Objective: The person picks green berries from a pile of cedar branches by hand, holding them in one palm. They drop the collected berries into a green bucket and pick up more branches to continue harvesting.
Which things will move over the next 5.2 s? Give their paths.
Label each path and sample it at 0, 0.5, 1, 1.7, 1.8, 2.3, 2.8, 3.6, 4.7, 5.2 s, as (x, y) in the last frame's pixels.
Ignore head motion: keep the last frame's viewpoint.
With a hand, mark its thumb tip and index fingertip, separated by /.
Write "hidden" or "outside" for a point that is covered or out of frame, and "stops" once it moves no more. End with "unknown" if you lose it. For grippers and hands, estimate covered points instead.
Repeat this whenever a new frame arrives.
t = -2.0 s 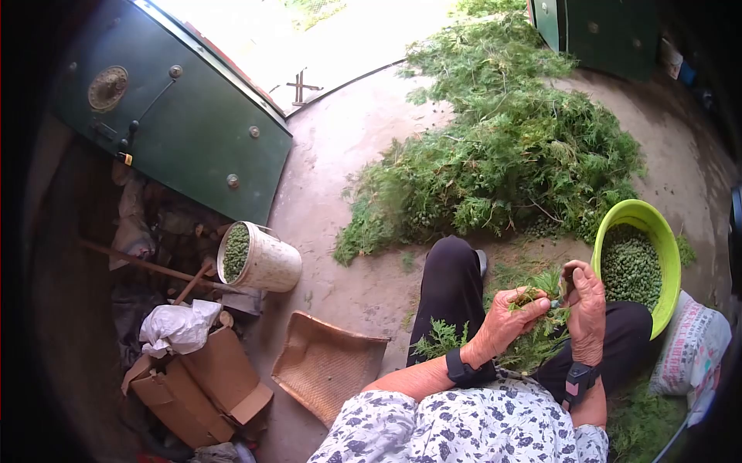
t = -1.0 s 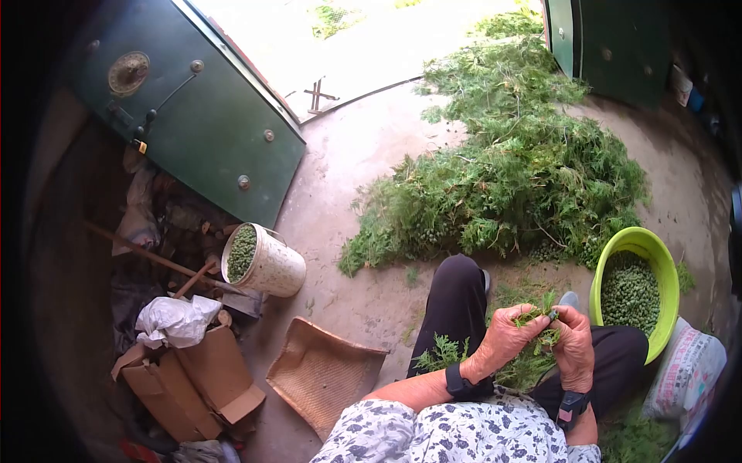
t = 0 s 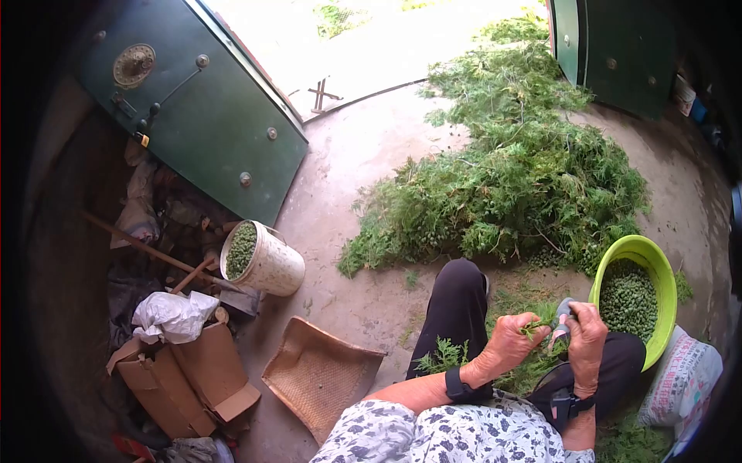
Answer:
forked cedar branch: (532, 347) (533, 343) (533, 342) (533, 329) (536, 327) (540, 330) (544, 330) (534, 335) stops
left hand: (545, 329)/(540, 325) (543, 322)/(544, 321) (545, 330)/(545, 328) (537, 307)/(536, 310) (532, 306)/(533, 308) (534, 310)/(533, 303) (543, 316)/(542, 307) (543, 320)/(547, 317) (545, 323)/(539, 321) (545, 333)/(539, 332)
right hand: (569, 322)/(571, 308) (548, 325)/(547, 319) (552, 329)/(549, 325) (583, 304)/(578, 288) (586, 303)/(582, 286) (659, 303)/(656, 295) (639, 304)/(636, 297) (553, 322)/(550, 313) (550, 325)/(547, 312) (551, 325)/(549, 318)

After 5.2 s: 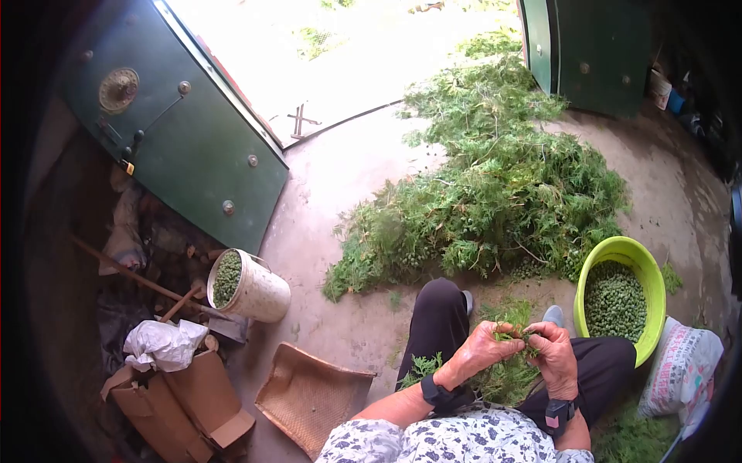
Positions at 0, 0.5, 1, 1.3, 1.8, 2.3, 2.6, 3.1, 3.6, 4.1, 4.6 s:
forked cedar branch: (510, 350) (514, 349) (514, 349) (513, 349) (512, 352) (519, 337) (521, 337) (533, 334) (542, 333) (484, 264) (519, 214)
left hand: (524, 345)/(519, 344) (527, 340)/(522, 336) (521, 341)/(519, 334) (525, 346)/(526, 336) (516, 352)/(519, 344) (527, 333)/(526, 319) (521, 346)/(522, 332) (527, 342)/(531, 331) (548, 339)/(552, 328) (485, 261)/(493, 255) (510, 207)/(516, 197)
right hand: (530, 337)/(528, 330) (533, 330)/(535, 323) (530, 334)/(535, 325) (565, 314)/(565, 311) (651, 285)/(646, 281) (531, 337)/(524, 316) (530, 326)/(531, 320) (553, 319)/(539, 309) (582, 274)/(575, 276) (583, 228)/(574, 224) (544, 224)/(540, 215)

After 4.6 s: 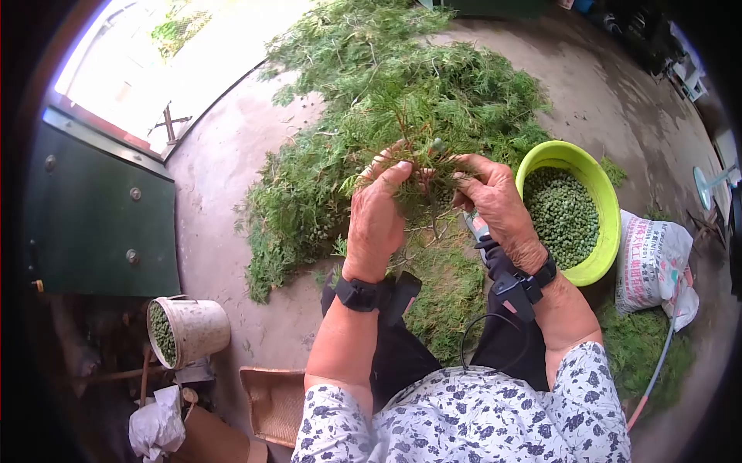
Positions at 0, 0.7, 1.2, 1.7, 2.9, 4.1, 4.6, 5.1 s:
forked cedar branch: (420, 168) (433, 159) (434, 166) (438, 178) (422, 163) (408, 163) (431, 173) (402, 173)
handful of green berries: hidden hidden hidden hidden (477, 129) (447, 147) (450, 154) (453, 161)
left hand: (404, 166)/(408, 145) (428, 167)/(423, 142) (424, 169)/(408, 135) (432, 177)/(416, 137) (409, 153)/(408, 145) (419, 152)/(419, 162) (443, 166)/(441, 160) (410, 150)/(409, 149)
right hand: (460, 172)/(452, 158) (459, 135)/(456, 121) (463, 127)/(464, 118) (433, 169)/(421, 161) (488, 124)/(474, 117) (443, 151)/(441, 146) (434, 173)/(429, 166) (452, 163)/(444, 158)

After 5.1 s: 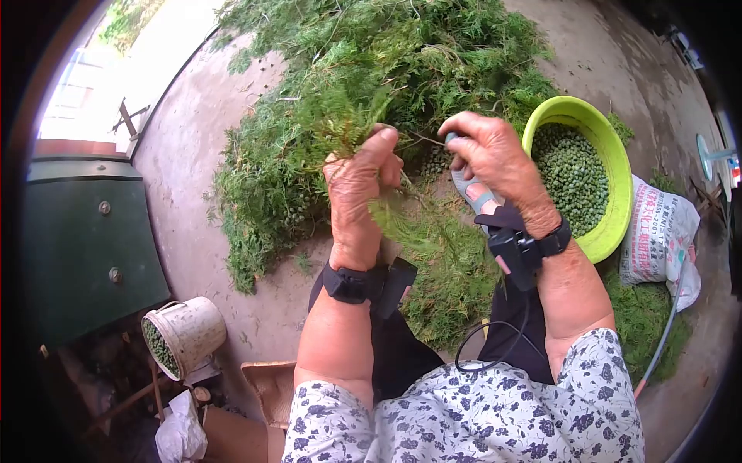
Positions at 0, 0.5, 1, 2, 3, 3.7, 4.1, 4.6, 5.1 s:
forked cedar branch: (380, 168) (338, 190) (349, 186) (419, 88) (392, 143) hidden hidden hidden hidden
left hand: (389, 137)/(387, 134) (246, 155)/(251, 146) (258, 147)/(272, 138) (259, 151)/(270, 144) (273, 155)/(277, 152) (252, 162)/(255, 157) (257, 162)/(262, 156) (221, 182)/(229, 176) (236, 180)/(243, 173)
right hand: (452, 144)/(440, 136) (583, 111)/(589, 101) (433, 190)/(431, 190) (487, 111)/(480, 121) (488, 145)/(491, 146) (369, 102)/(365, 94) (376, 166)/(370, 162) (441, 198)/(440, 198) (411, 98)/(413, 86)

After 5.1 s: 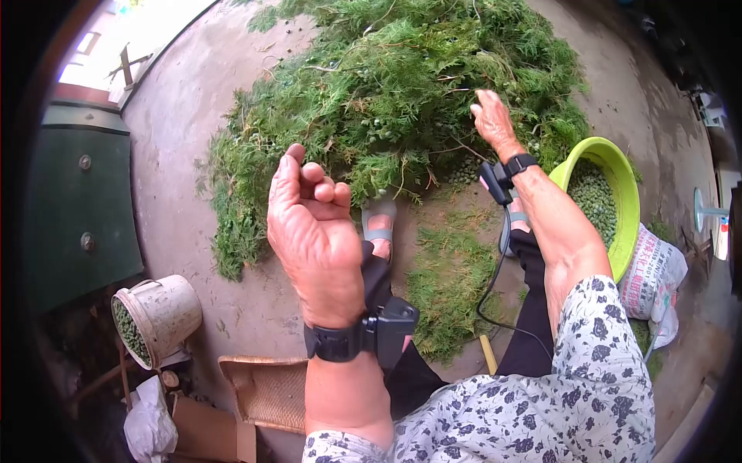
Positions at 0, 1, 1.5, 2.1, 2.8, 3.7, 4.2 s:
cedar sprig with pale berries: (446, 98) (454, 98) (442, 120) (519, 149) (508, 163) (529, 159) (534, 186)
left hand: (283, 161)/(294, 152) (456, 131)/(458, 123) (461, 163)/(448, 131) (498, 154)/(494, 139) (451, 141)/(428, 118) (535, 155)/(521, 137) (552, 167)/(535, 137)
right hand: (472, 105)/(476, 92) (518, 171)/(512, 165) (511, 190)/(502, 175) (560, 160)/(550, 132) (599, 168)/(614, 134) (543, 174)/(534, 137) (524, 181)/(518, 154)

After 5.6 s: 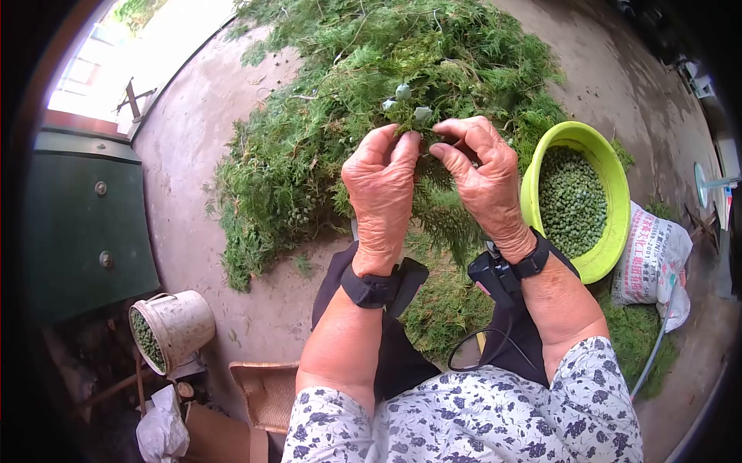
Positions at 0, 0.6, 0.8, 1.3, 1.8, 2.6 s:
left hand: (413, 136)/(410, 132) (421, 142)/(421, 134) (420, 140)/(419, 129) (430, 141)/(427, 132) (427, 139)/(431, 129) (412, 138)/(413, 127)
right hand: (437, 151)/(441, 119) (438, 144)/(433, 124) (445, 146)/(446, 131) (442, 135)/(444, 124) (438, 137)/(441, 126) (459, 127)/(447, 119)

